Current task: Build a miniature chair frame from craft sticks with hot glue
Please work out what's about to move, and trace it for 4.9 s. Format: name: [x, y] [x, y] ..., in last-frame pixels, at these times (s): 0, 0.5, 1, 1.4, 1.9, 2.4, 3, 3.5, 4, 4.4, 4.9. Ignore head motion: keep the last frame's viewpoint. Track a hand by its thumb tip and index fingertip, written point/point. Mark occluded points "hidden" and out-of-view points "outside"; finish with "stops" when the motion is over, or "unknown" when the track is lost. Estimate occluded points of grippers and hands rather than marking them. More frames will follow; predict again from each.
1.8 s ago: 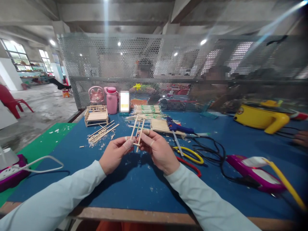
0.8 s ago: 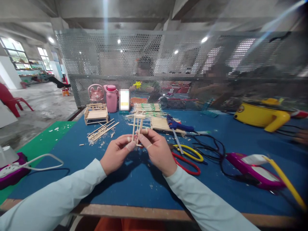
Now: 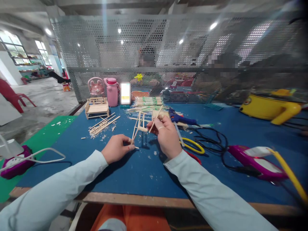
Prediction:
wooden stick chair frame: [140, 129] [139, 131] [137, 124] [129, 127] [136, 120] [134, 125] [136, 124] stops
thin wooden stick: [155, 119] [151, 125] [149, 123] [142, 134] [145, 124] [144, 126] [133, 138] stops
left hand: [134, 146]/[134, 147] [126, 150]/[130, 145] [128, 132]/[129, 135] [126, 128]/[126, 130] [131, 134]/[131, 131] [121, 133]/[125, 130] [125, 134]/[126, 135] stops
right hand: [154, 117]/[153, 120] [151, 119]/[151, 123] [148, 120]/[148, 123] [139, 131]/[142, 132] [144, 123]/[144, 125] [143, 129]/[141, 130] [142, 140]/[143, 144] [136, 138]/[136, 141] [136, 139]/[137, 142] [137, 139]/[135, 140] [139, 139]/[137, 142]

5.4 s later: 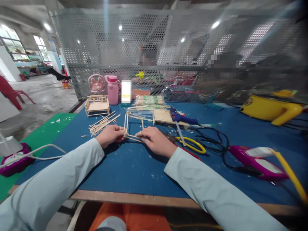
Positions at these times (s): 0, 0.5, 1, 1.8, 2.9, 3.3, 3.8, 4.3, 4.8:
wooden stick chair frame: [134, 124] [136, 124] [134, 125] [134, 126] [135, 128] [134, 130] [130, 130] stops
thin wooden stick: [134, 137] [137, 129] [136, 127] [135, 127] [134, 130] [135, 131] [135, 134] stops
left hand: [129, 132]/[126, 135] [127, 120]/[126, 119] [131, 123]/[127, 116] [129, 122]/[126, 117] [129, 122]/[130, 117] [132, 125]/[131, 115] [129, 126]/[129, 110] [130, 126]/[129, 112] [130, 127]/[130, 114]
right hand: [141, 138]/[136, 139] [141, 132]/[139, 127] [139, 131]/[137, 125] [137, 133]/[136, 128] [135, 137]/[133, 134] [135, 137]/[134, 134] [134, 138]/[135, 136] stops

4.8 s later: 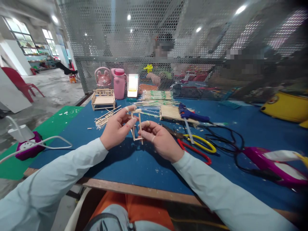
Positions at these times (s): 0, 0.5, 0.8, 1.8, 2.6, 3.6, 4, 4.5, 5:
wooden stick chair frame: [137, 126] [137, 127] [138, 127] [146, 112] [141, 128] [141, 127] [142, 128] stops
thin wooden stick: [141, 128] [141, 129] [141, 129] [140, 128] [144, 133] [148, 124] stops
left hand: [137, 120]/[137, 107] [137, 122]/[138, 109] [137, 122]/[138, 109] [136, 124]/[135, 112] [140, 121]/[136, 108] [134, 104]/[138, 107] [141, 108]/[143, 106] [141, 108]/[145, 107] [143, 109]/[147, 108]
right hand: [139, 132]/[140, 129] [140, 131]/[140, 128] [139, 132]/[139, 128] [141, 133]/[137, 130] [142, 134]/[136, 124] [146, 122]/[145, 115] [148, 125]/[147, 118] stops

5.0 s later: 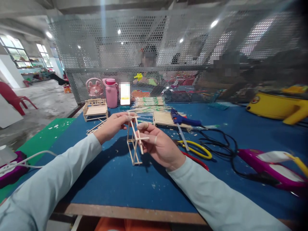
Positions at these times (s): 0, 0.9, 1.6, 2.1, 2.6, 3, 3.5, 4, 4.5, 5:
wooden stick chair frame: [135, 140] [135, 140] [135, 140] [135, 124] [126, 127] [126, 130] [131, 133] [135, 130] [131, 130] [132, 130]
thin wooden stick: [140, 135] [142, 133] [142, 134] [157, 111] [130, 121] [129, 126] [136, 122] [137, 122] [140, 117] [137, 122]
left hand: [134, 118]/[138, 117] [133, 118]/[137, 116] [133, 118]/[136, 115] [122, 119]/[118, 106] [123, 131]/[118, 115] [121, 125]/[117, 117] [120, 124]/[115, 118] [121, 127]/[119, 119] [122, 132]/[116, 120] [122, 133]/[116, 120]
right hand: [139, 135]/[139, 128] [140, 130]/[139, 125] [140, 130]/[139, 125] [154, 116]/[154, 106] [140, 127]/[133, 127] [138, 130]/[131, 127] [144, 132]/[143, 126] [145, 128]/[148, 128] [152, 123]/[151, 123] [148, 126]/[146, 127]

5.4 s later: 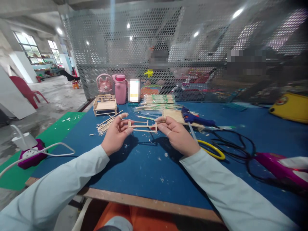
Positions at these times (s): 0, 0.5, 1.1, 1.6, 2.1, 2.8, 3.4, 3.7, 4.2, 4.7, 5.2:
wooden stick chair frame: [142, 126] [142, 125] [142, 124] [143, 126] [143, 125] [143, 125] [143, 126] [143, 125] [134, 123] [137, 124] [127, 124]
thin wooden stick: [147, 118] [146, 118] [148, 117] [147, 118] [147, 118] [148, 118] [148, 119] [148, 118] [150, 118] [149, 125] [147, 131]
left hand: [133, 128]/[128, 116] [134, 128]/[128, 117] [134, 129]/[128, 118] [134, 130]/[129, 119] [134, 130]/[129, 118] [134, 131]/[129, 117] [134, 131]/[130, 118] [134, 132]/[130, 119] [131, 131]/[130, 119] [139, 130]/[143, 119] [147, 134]/[143, 141]
right hand: [157, 124]/[156, 122] [158, 124]/[158, 121] [159, 124]/[157, 121] [158, 126]/[154, 125] [157, 127]/[155, 128] [158, 126]/[156, 127] [158, 127]/[155, 128] [158, 128]/[155, 130] [165, 124]/[163, 125] [160, 126]/[157, 128] [151, 133]/[146, 133]

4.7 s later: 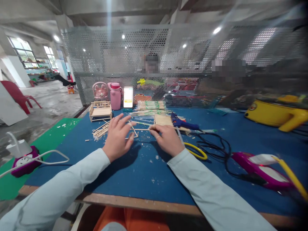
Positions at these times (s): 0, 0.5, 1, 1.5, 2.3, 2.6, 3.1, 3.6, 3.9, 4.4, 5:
wooden stick chair frame: [131, 128] [123, 128] stops
thin wooden stick: [142, 130] [140, 135] [142, 136] [143, 137] [155, 152] [141, 129] [143, 133] [144, 136] [145, 137] [144, 140] [142, 134]
dark-handled cutting pliers: hidden hidden hidden hidden [172, 138] [175, 131] [157, 144] [157, 144] [158, 145] [154, 144] [158, 142]
left hand: [132, 134]/[136, 124] [140, 137]/[136, 144] [141, 138]/[137, 146] [144, 138]/[143, 146] [158, 151]/[154, 161] [144, 132]/[146, 140] [144, 135]/[141, 145] [148, 139]/[144, 148] [148, 139]/[145, 150] [147, 138]/[145, 153] [144, 138]/[148, 140]
right hand: [151, 130]/[149, 132] [143, 136]/[139, 137] [181, 161]/[188, 166] [181, 155]/[185, 161] [173, 157]/[151, 132] [172, 153]/[160, 126] [163, 158]/[149, 135] [165, 159]/[149, 137] [165, 159]/[150, 138] [165, 158]/[155, 139] [157, 149]/[164, 141]

